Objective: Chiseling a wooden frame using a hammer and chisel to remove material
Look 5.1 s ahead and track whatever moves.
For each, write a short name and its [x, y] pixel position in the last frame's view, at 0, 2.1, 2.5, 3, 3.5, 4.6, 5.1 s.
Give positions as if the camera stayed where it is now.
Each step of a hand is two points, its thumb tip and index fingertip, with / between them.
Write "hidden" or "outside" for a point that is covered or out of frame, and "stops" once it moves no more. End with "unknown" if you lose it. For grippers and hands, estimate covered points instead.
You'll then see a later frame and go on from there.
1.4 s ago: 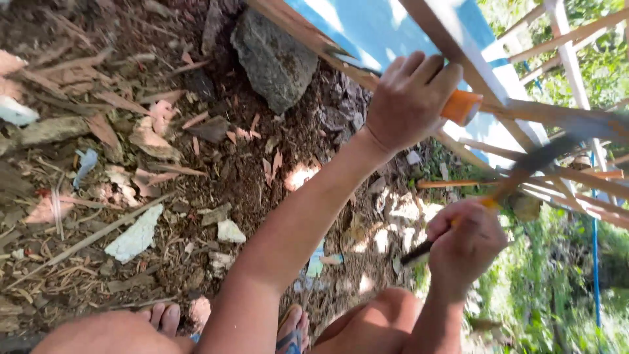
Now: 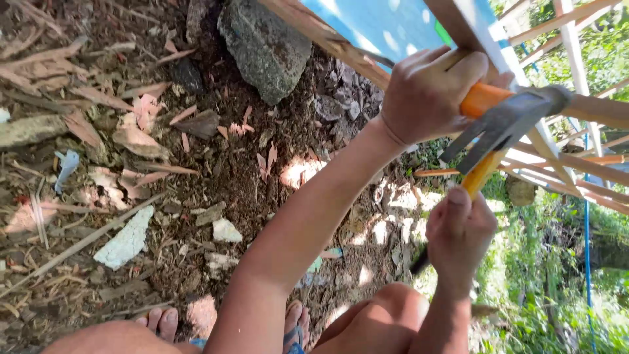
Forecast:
chisel with orange handle: [476, 100] [480, 118] [479, 119] [414, 172] [488, 137] [469, 99] [462, 101]
claw hammer with yellow and black handle: [478, 177] [464, 184] [568, 303] [477, 194] [518, 225] [466, 165] [464, 169]
left hand: [518, 101]/[473, 88] [509, 109]/[485, 98] [504, 113]/[486, 96] [451, 157]/[421, 159] [521, 135]/[495, 118] [469, 94]/[468, 83] [496, 99]/[465, 86]
right hand: [463, 196]/[434, 221] [458, 203]/[444, 215] [570, 326]/[558, 280] [468, 205]/[434, 233] [513, 240]/[469, 246] [470, 237]/[478, 241] [444, 189]/[426, 209]

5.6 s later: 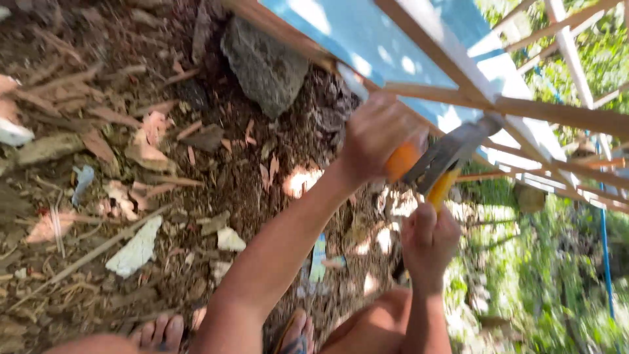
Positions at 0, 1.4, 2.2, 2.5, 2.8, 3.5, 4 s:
chisel with orange handle: [399, 160] [426, 119] [456, 121] [452, 112] [450, 116] [395, 165] [449, 138]
claw hammer with yellow and black handle: [440, 189] [437, 175] [551, 284] [445, 181] [601, 329] [436, 185] [494, 213]
left hand: [425, 134]/[408, 145] [446, 112]/[428, 110] [474, 109]/[455, 104] [477, 109]/[451, 102] [481, 111]/[452, 97] [417, 136]/[403, 144] [481, 125]/[453, 121]
right hand: [427, 204]/[408, 229] [418, 189]/[405, 215] [581, 309]/[518, 275] [427, 195]/[416, 215] [587, 311]/[550, 296] [430, 195]/[413, 226] [490, 231]/[446, 235]

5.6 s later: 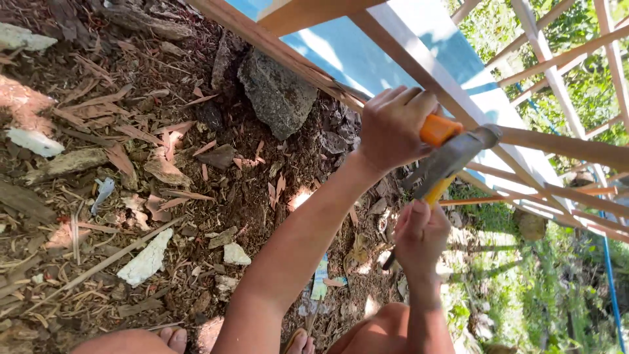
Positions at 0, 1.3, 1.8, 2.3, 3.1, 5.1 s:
chisel with orange handle: [434, 129] [433, 121] [430, 123] [405, 161] [411, 133] [427, 131]
claw hammer with yellow and black handle: [437, 189] [448, 187] [447, 191] [438, 202] [508, 310] [433, 196]
left hand: [451, 124]/[427, 118] [453, 113]/[432, 110] [462, 123]/[426, 114] [424, 140]/[403, 143] [440, 141]/[409, 119] [456, 125]/[421, 116]
right hand: [423, 203]/[405, 232] [443, 208]/[421, 234] [441, 214]/[422, 239] [423, 209]/[415, 235] [530, 285]/[552, 281] [444, 221]/[442, 237]

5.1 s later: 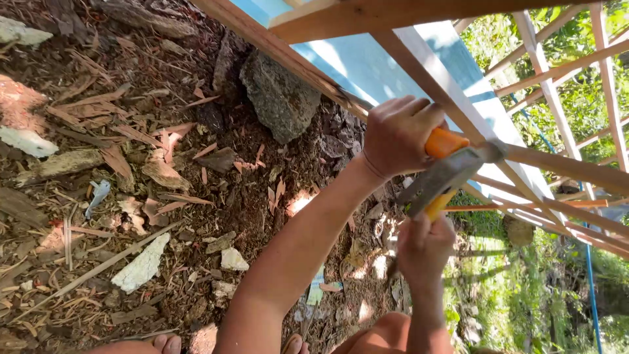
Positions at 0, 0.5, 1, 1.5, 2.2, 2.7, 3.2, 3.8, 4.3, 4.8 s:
chisel with orange handle: [440, 143] [430, 146] [431, 152] [432, 134] [391, 176] [405, 149] [414, 147] [369, 154] [399, 131] [408, 204]
claw hammer with yellow and black handle: [437, 205] [433, 209] [517, 266] [428, 197] [466, 230] [479, 326] [553, 336] [443, 220] [418, 192] [491, 278]
left hand: [470, 139]/[434, 127] [456, 148]/[424, 133] [457, 154]/[428, 139] [462, 135]/[433, 120] [411, 153]/[395, 155] [430, 151]/[406, 133] [442, 148]/[409, 133] [394, 152]/[376, 146] [424, 133]/[393, 120] [417, 196]/[408, 193]
right hand: [448, 229]/[445, 246] [423, 222]/[416, 245] [542, 262]/[490, 282] [444, 231]/[432, 244] [453, 240]/[426, 258] [515, 323]/[538, 339] [503, 289]/[485, 290] [435, 238]/[412, 266] [406, 204]/[398, 228] [494, 282]/[463, 304]

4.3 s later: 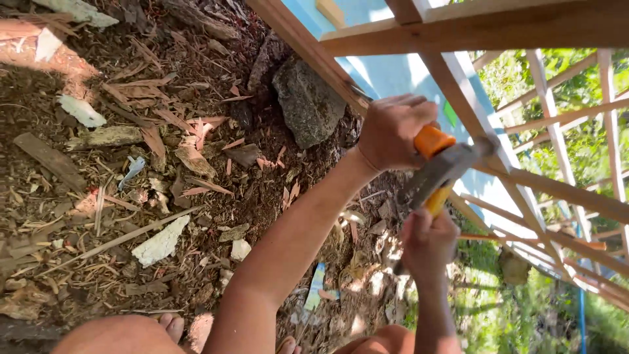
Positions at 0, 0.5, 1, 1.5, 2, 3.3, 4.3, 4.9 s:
chisel with orange handle: [429, 141] [425, 210] [376, 247] [390, 238] [374, 236] [363, 229] [390, 223] hidden
claw hammer with yellow and black handle: [436, 200] [495, 289] [521, 320] [506, 319] [505, 317] [382, 284] [393, 274] hidden
left hand: [452, 144]/[423, 131] [434, 204]/[427, 200] [381, 234]/[376, 233] [395, 230]/[396, 229] [383, 227]/[377, 226] [369, 219]/[366, 220] [394, 221]/[403, 226] unknown
right hand: [425, 210]/[414, 231] [499, 292]/[466, 311] [539, 332]/[491, 347] [524, 332]/[478, 342] [522, 332]/[475, 338] [381, 271]/[395, 261] [377, 272]/[386, 258] unknown

